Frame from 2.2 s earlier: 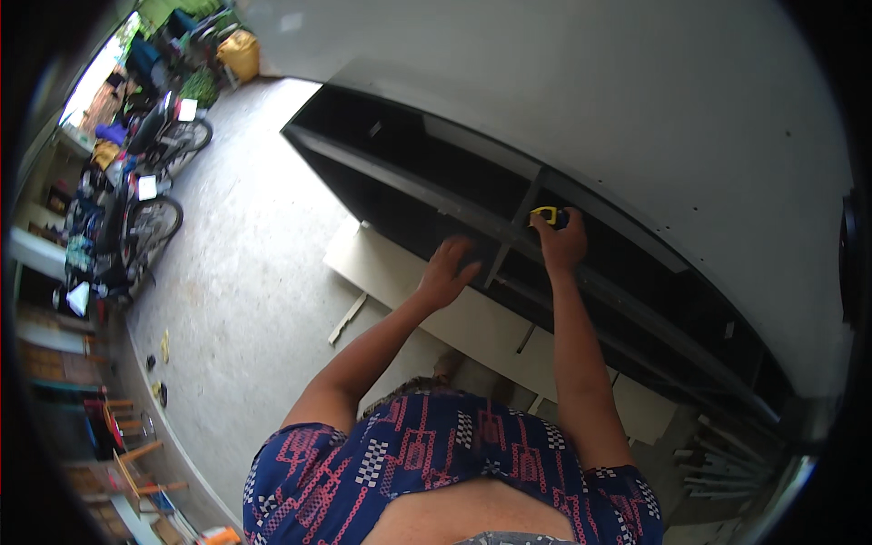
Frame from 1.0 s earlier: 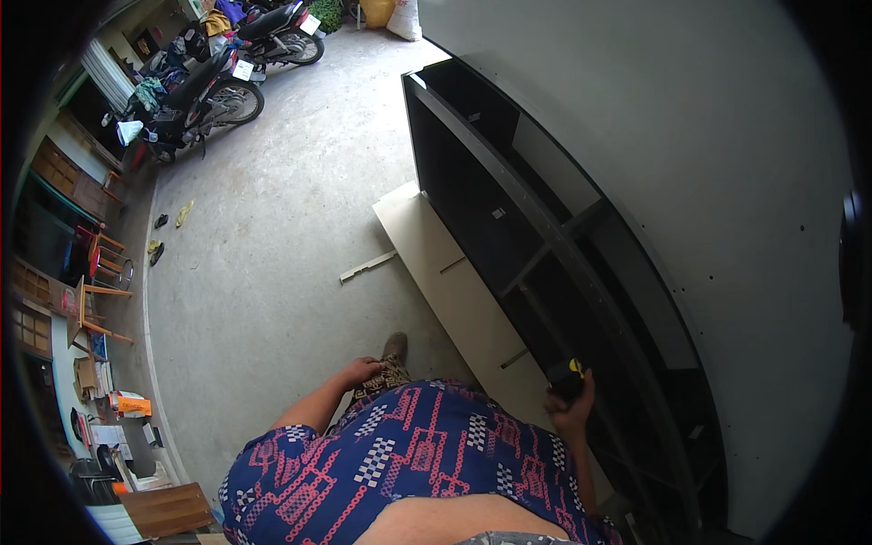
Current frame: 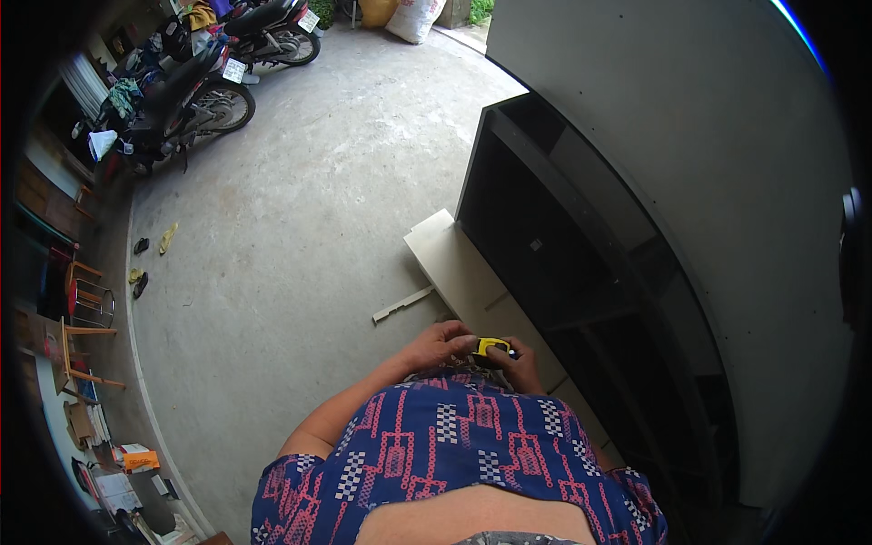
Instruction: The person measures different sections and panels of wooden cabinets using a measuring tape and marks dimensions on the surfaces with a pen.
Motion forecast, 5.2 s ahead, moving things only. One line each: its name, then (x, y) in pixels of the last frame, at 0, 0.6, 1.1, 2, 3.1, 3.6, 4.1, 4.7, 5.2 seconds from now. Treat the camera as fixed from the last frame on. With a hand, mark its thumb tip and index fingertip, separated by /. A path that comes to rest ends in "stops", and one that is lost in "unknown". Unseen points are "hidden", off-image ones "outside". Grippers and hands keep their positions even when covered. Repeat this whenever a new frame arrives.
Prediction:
yellow and black tape measure: (493, 350) (467, 238) (490, 230) (436, 130) (437, 174) (400, 108) (391, 78) (435, 27) outside
blue pen: hidden hidden hidden hidden (462, 172) (436, 96) (452, 37) outside outside
left hand: (472, 338)/(474, 337) (452, 235)/(447, 243) (479, 223)/(471, 223) (437, 124)/(443, 131) (437, 173)/(440, 173) (399, 113)/(404, 117) (398, 97)/(401, 102) (451, 62)/(456, 63) (478, 30)/(486, 34)
right hand: (493, 348)/(492, 344) (456, 238)/(470, 239) (477, 226)/(491, 227) (422, 133)/(440, 133) (447, 168)/(448, 171) (421, 96)/(423, 100) (437, 41)/(444, 41) outside outside

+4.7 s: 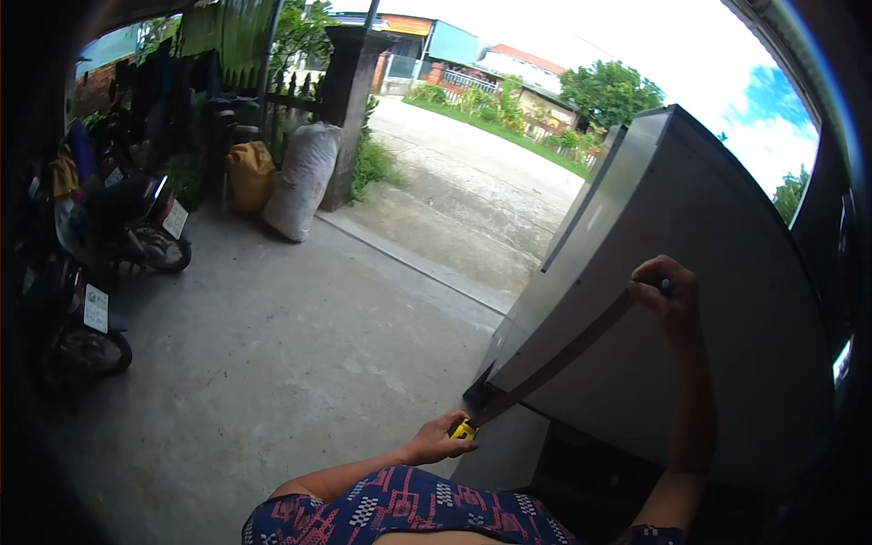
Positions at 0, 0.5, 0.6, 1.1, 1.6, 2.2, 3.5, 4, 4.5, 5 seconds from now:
yellow and black tape measure: (463, 431) (515, 374) (519, 361) (518, 362) (502, 378) (485, 386) (477, 396) (469, 403) (515, 362) (568, 318)
blue pen: (666, 286) (717, 115) (709, 105) hidden hidden hidden hidden hidden hidden hidden
left hand: (475, 448)/(468, 431) (517, 396)/(513, 381) (524, 389)/(518, 374) (537, 381)/(526, 362) (514, 398)/(508, 373) (479, 408)/(479, 400) (480, 393)/(482, 386) (472, 398)/(474, 395) (502, 394)/(504, 391) (579, 343)/(571, 321)
right hand: (630, 285)/(635, 278) (695, 124)/(698, 127) (690, 113)/(691, 117) (609, 108)/(606, 109) (668, 209)/(666, 210) (723, 239)/(723, 242) unknown

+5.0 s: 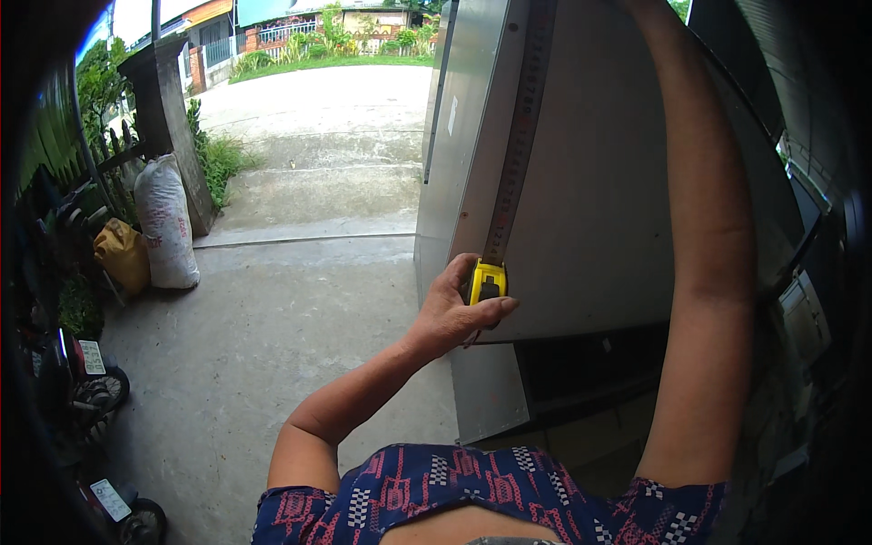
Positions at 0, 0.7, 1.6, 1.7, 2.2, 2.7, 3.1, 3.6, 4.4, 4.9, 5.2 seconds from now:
yellow and black tape measure: (486, 285) (538, 6) (451, 318) (429, 344) (404, 353) (433, 388) (438, 402) (377, 393) (319, 297) (353, 256) (362, 257)
blue pen: hidden hidden hidden hidden (524, 314) (460, 413) (476, 412) (417, 402) (333, 310) (361, 266) (369, 272)
left hand: (514, 300)/(490, 264) (596, 8)/(557, 10) (469, 356)/(455, 270) (446, 373)/(433, 300) (428, 369)/(397, 320) (459, 396)/(427, 365) (460, 415)/(434, 376) (389, 401)/(377, 375) (301, 294)/(318, 290) (343, 240)/(341, 252) (356, 243)/(347, 249)
right hand: outside outside outside outside (477, 308)/(479, 265) (430, 424)/(443, 371) (451, 430)/(451, 384) (389, 412)/(389, 379) (305, 306)/(327, 295) (339, 265)/(357, 249) (348, 266)/(369, 254)

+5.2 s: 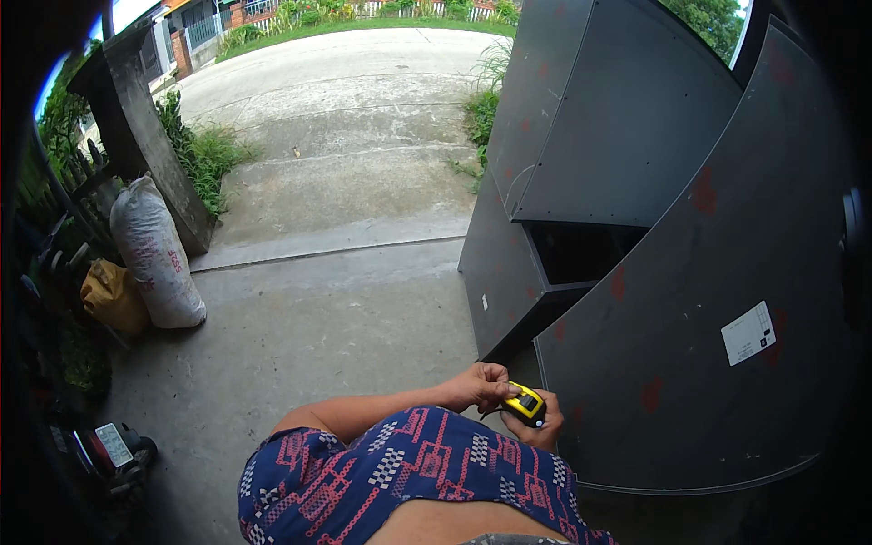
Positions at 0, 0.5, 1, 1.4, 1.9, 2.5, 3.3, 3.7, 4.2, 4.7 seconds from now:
yellow and black tape measure: (525, 403) (539, 363) (542, 354) (583, 409) (611, 509) (612, 525) (603, 521) (604, 520) (602, 520) (627, 525)
blue pen: (538, 424) (548, 393) (542, 391) (569, 454) outside outside (576, 543) (576, 540) (575, 541) outside
left hand: (516, 386)/(497, 389) (534, 324)/(518, 325) (512, 260)/(503, 257) (525, 255)/(519, 253) (559, 302)/(553, 299) (572, 317)/(567, 313) (575, 324)/(575, 313) (576, 327)/(577, 318) (577, 328)/(581, 321) (590, 298)/(582, 290)
right hand: (502, 413)/(528, 392) (518, 372)/(546, 362) (528, 374)/(554, 361) (569, 438)/(600, 424) (593, 530)/(623, 527) (596, 537)/(622, 536) (587, 529)/(612, 533) (587, 528)/(611, 533) (586, 528)/(611, 532) (614, 530)/(638, 536)

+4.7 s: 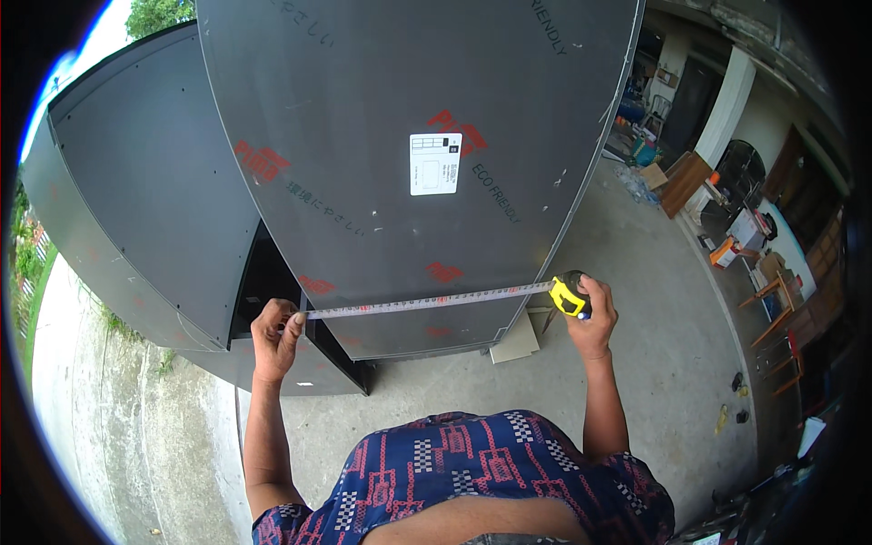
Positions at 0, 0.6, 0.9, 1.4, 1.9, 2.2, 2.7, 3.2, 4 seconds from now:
yellow and black tape measure: (571, 296) (639, 208) (640, 204) (633, 204) (630, 205) (631, 205) (673, 149) (709, 45) (697, 52)
blue pen: (583, 315) (649, 228) (646, 226) (640, 231) (639, 231) (639, 230) (677, 178) (709, 77) hidden
left hand: (305, 314)/(296, 316) (267, 203)/(253, 225) (268, 200)/(254, 222) (272, 200)/(253, 221) (270, 201)/(257, 221) (272, 201)/(255, 224) (231, 133)/(227, 155) outside/(199, 45) outside/(205, 43)
right hand: (569, 298)/(584, 276) (625, 209)/(652, 178) (625, 207)/(652, 175) (619, 208)/(647, 176) (614, 208)/(642, 176) (614, 210)/(642, 176) (648, 155)/(681, 119) (675, 54)/(704, 24) unknown

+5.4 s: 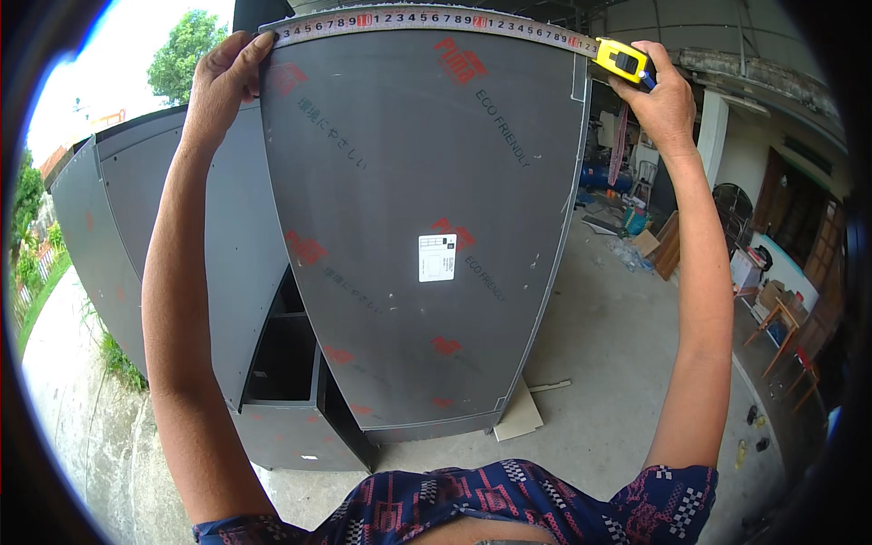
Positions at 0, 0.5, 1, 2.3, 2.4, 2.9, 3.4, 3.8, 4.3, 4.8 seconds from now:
yellow and black tape measure: (624, 61) (590, 237) (445, 406) (335, 464) (338, 465) (343, 462) (344, 463) (350, 465) (353, 468) (355, 472)
blue pen: (647, 83) (614, 270) (482, 425) (639, 73) (645, 68) (643, 63) (608, 222) (567, 346) (543, 381) (535, 376)
left hand: (267, 36)/(265, 63) (276, 255)/(265, 259) (415, 402)/(398, 416) (318, 462)/(323, 437) (321, 464)/(327, 438) (328, 460)/(332, 440) (330, 457)/(336, 441) (333, 457)/(342, 444) (337, 458)/(344, 448) (341, 464)/(347, 454)
right hand: (616, 77)/(631, 46) (587, 246)/(609, 207) (462, 411)/(462, 380) (615, 57)/(603, 64) (624, 44)/(610, 53) (621, 34)/(617, 52) (580, 210)/(577, 213) (544, 342)/(550, 340) (526, 377)/(529, 375) (519, 372)/(521, 368)

